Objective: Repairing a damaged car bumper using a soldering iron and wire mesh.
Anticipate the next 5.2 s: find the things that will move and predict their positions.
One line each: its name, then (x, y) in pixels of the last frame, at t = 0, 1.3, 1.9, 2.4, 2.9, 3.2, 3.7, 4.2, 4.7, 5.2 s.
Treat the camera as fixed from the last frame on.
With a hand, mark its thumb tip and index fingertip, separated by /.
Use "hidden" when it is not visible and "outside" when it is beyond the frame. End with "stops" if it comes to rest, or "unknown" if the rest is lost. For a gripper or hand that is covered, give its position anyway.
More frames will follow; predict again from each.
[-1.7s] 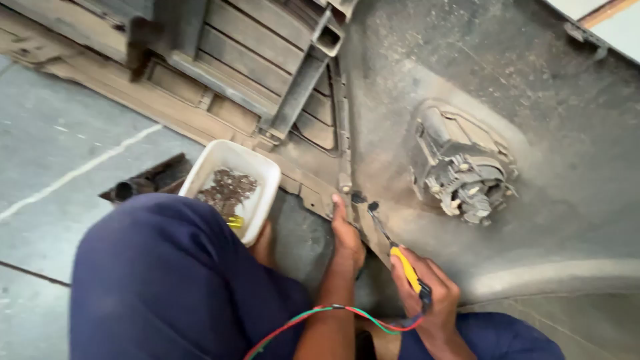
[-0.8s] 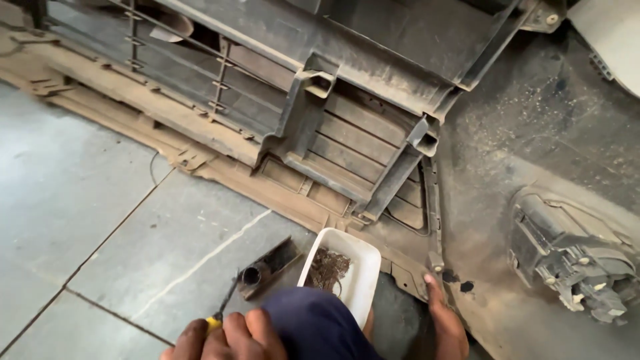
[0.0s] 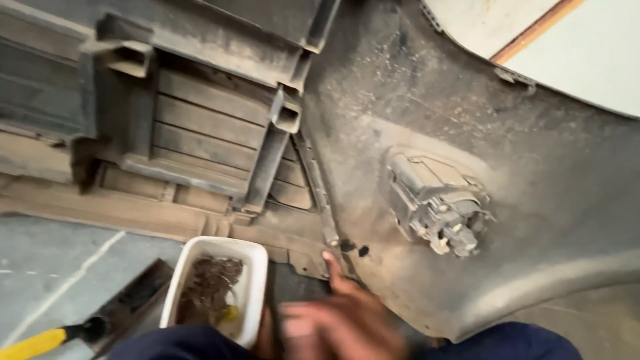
teal cloth rag: hidden (413, 342) (418, 350) (390, 297) (377, 296) (376, 295) (380, 297) (379, 296) (382, 291) (387, 295)
right hand: (370, 286)/(360, 277) outside outside (388, 265)/(388, 254) (362, 259)/(370, 255) (358, 259)/(367, 246) (364, 253)/(368, 249) (362, 254)/(370, 247) (363, 250)/(373, 242) (382, 267)/(396, 263)

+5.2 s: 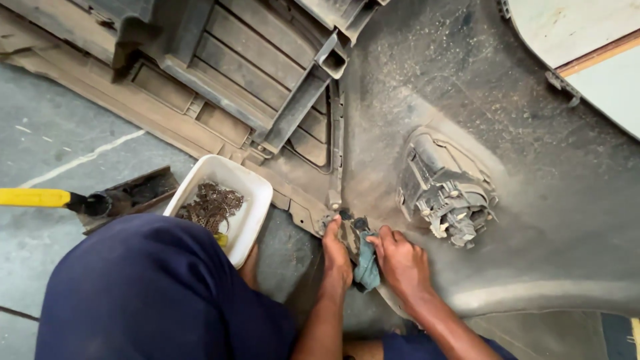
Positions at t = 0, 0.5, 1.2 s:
right hand: (370, 238)/(384, 238) (363, 222)/(375, 218) (360, 220)/(369, 213)

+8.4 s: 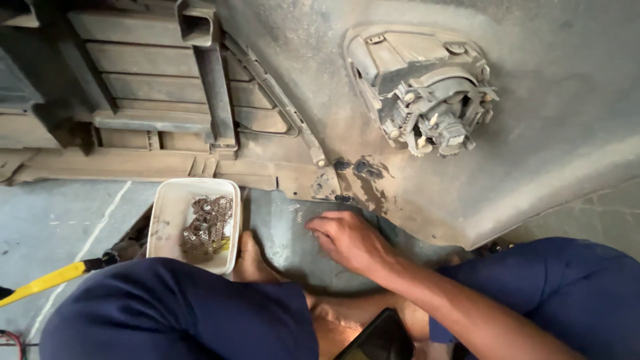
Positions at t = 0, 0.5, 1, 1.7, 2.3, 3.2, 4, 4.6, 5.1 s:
small wire mesh piece: (299, 216) hidden hidden (350, 203) (358, 205) (365, 200) stops
right hand: (317, 239)/(308, 230) (302, 233)/(299, 223) (305, 245)/(293, 229) (359, 210)/(377, 202) (365, 212)/(361, 199) (374, 203)/(371, 198) (369, 205)/(363, 203) (370, 200)/(363, 205) (369, 202)/(362, 196)

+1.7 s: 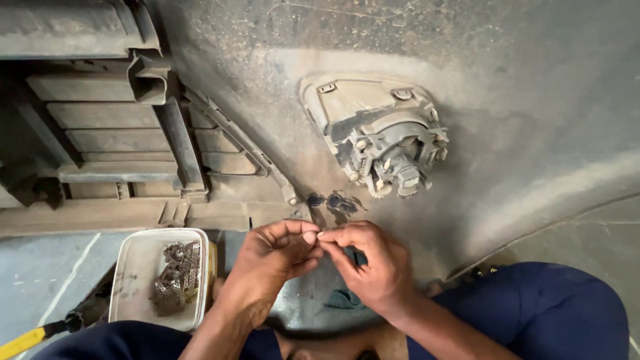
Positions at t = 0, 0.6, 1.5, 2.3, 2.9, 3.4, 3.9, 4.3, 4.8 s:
small wire mesh piece: (318, 235) (328, 235) (334, 230) (332, 233) (332, 232) (333, 229) (331, 227) (329, 223) (322, 220)
left hand: (310, 241)/(315, 234) (323, 236)/(324, 230) (322, 235)/(325, 224) (325, 236)/(327, 237) (324, 239)/(331, 237) (324, 232)/(327, 230) (324, 229)/(326, 227) (320, 228)/(323, 222) (315, 220)/(321, 227)
right hand: (326, 242)/(341, 236) (335, 241)/(331, 228) (346, 231)/(343, 225) (339, 234)/(335, 232) (341, 229)/(336, 233) (343, 230)/(336, 223) (339, 229)/(336, 224) (333, 222)/(331, 221) (334, 218)/(325, 222)

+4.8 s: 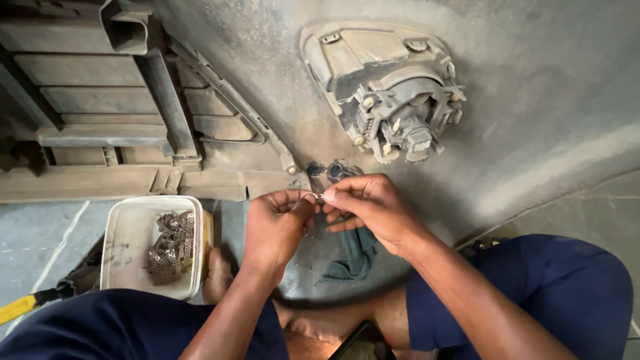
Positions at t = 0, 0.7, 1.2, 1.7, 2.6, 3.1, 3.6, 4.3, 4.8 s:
small wire mesh piece: (319, 197) (325, 199) (313, 189) (308, 189) (308, 196) (310, 195) (307, 192) (307, 198) (305, 200)
left hand: (312, 198)/(318, 205) (318, 195)/(324, 205) (302, 184)/(307, 201) (284, 200)/(280, 216) (301, 193)/(292, 201) (299, 195)/(291, 200) (300, 193)/(283, 190) (295, 204)/(288, 212) (309, 226)/(306, 227)
right hand: (332, 196)/(323, 200) (331, 195)/(331, 203) (319, 189)/(318, 186) (316, 188)/(322, 186) (321, 202)/(315, 190) (333, 209)/(315, 193) (335, 205)/(312, 187) (333, 211)/(312, 194) (334, 215)/(310, 197)

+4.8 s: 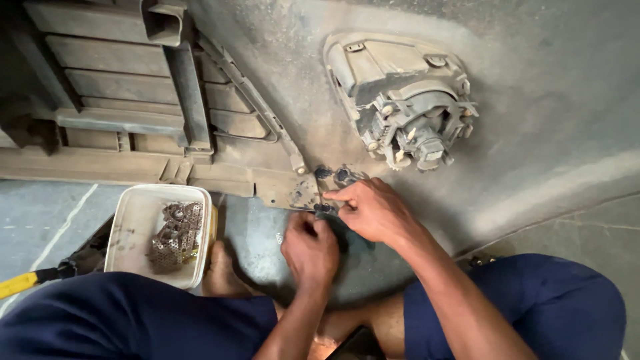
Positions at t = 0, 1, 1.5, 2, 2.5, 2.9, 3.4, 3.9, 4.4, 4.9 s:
yellow-handled soldering iron: (21, 283) (21, 283) (21, 283) outside (159, 226) (436, 225) (388, 195) (386, 192) (389, 181) (386, 183)
left hand: (320, 221)/(317, 222) (303, 198)/(290, 197) (298, 185)/(308, 171) (305, 212)/(300, 206) (312, 199)/(298, 198) (309, 192)/(296, 192) (314, 190)/(301, 189) (307, 187)/(305, 185) (298, 186)/(307, 205) (306, 188)/(311, 188)
right hand: (347, 211)/(324, 193) (335, 220)/(319, 200) (83, 233)/(71, 210) outside (17, 285)/(97, 201) (446, 226)/(432, 214) (391, 182)/(383, 201) (388, 179)/(388, 200) (385, 172)/(385, 186) (381, 174)/(387, 192)

